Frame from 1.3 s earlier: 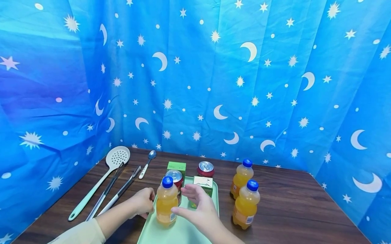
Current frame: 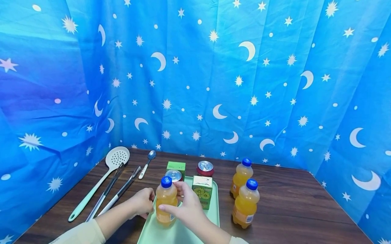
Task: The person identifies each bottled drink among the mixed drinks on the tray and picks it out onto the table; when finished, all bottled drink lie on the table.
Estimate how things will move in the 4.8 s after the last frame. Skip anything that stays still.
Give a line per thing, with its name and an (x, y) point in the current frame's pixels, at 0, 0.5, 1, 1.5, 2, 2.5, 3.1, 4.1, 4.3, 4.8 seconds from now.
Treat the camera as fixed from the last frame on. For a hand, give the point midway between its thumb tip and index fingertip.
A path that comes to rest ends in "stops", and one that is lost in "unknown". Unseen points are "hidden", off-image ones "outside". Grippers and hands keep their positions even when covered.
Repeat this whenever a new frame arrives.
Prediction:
orange drink bottle with blue cap: (166, 203) (165, 203) (166, 202) (166, 202) (168, 205) (169, 211) (172, 216) (185, 217) (188, 218) (197, 221)
right hand: (169, 191) (167, 191) (167, 191) (168, 190) (170, 193) (171, 197) (174, 202) (189, 202) (192, 203) (201, 205)

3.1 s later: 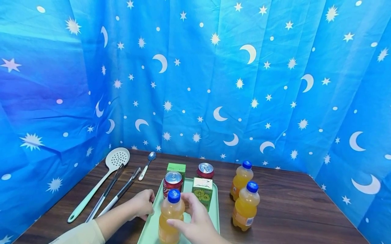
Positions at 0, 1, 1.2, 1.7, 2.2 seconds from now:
orange drink bottle with blue cap: (172, 218) (184, 219) (188, 220) (197, 223) (206, 224)
right hand: (175, 204) (189, 204) (192, 205) (202, 207) (211, 208)

